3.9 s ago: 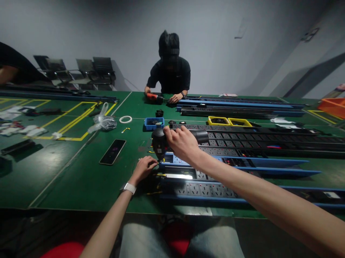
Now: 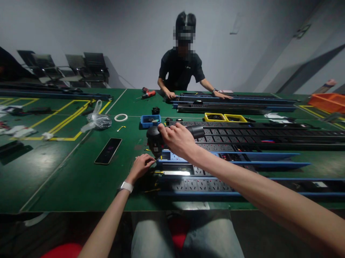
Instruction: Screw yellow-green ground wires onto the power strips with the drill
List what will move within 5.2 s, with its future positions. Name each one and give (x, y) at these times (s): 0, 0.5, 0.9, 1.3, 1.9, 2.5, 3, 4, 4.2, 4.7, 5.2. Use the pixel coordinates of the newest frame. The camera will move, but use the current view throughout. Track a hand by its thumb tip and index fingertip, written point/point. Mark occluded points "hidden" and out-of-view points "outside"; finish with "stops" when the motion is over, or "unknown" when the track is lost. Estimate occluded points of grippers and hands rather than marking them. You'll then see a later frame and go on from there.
right hand: (167, 136)/(160, 126) (168, 136)/(162, 124) (166, 136)/(160, 126) (168, 136)/(161, 125) (167, 136)/(162, 124) (171, 136)/(163, 124) (170, 139)/(162, 125) (163, 143)/(155, 130) (162, 139)/(153, 129) (163, 135)/(155, 128) (166, 136)/(160, 125)

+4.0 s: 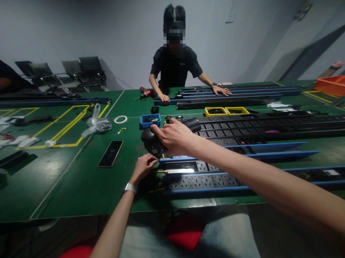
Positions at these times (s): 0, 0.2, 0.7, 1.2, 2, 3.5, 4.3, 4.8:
black cordless drill: (161, 136) (160, 136) (161, 136) (165, 134) (168, 133) (166, 136) (164, 134) (167, 134)
right hand: (163, 142)/(155, 129) (163, 138)/(152, 128) (163, 134)/(154, 127) (166, 135)/(159, 123) (171, 132)/(163, 121) (170, 142)/(154, 118) (167, 131)/(154, 121) (168, 132)/(158, 122)

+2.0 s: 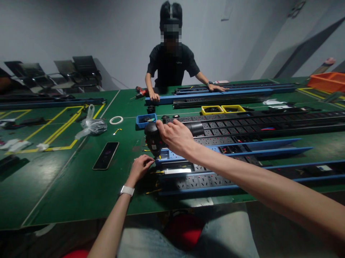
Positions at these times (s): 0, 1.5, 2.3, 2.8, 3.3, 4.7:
right hand: (166, 132)/(158, 122) (165, 142)/(148, 118) (162, 131)/(148, 121) (162, 132)/(152, 122) (165, 133)/(154, 122) (167, 134)/(157, 121)

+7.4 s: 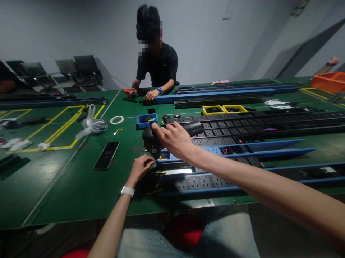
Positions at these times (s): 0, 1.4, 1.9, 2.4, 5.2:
yellow-green ground wire: (152, 162) (151, 161) (151, 162) (152, 161) (141, 160)
right hand: (166, 135)/(153, 124) (162, 141)/(147, 126) (163, 135)/(151, 123) (166, 136)/(154, 122) (169, 131)/(143, 123)

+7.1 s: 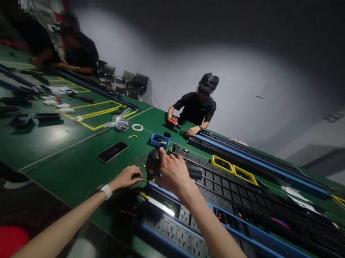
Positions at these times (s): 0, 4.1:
black cordless drill: (165, 166) (171, 160)

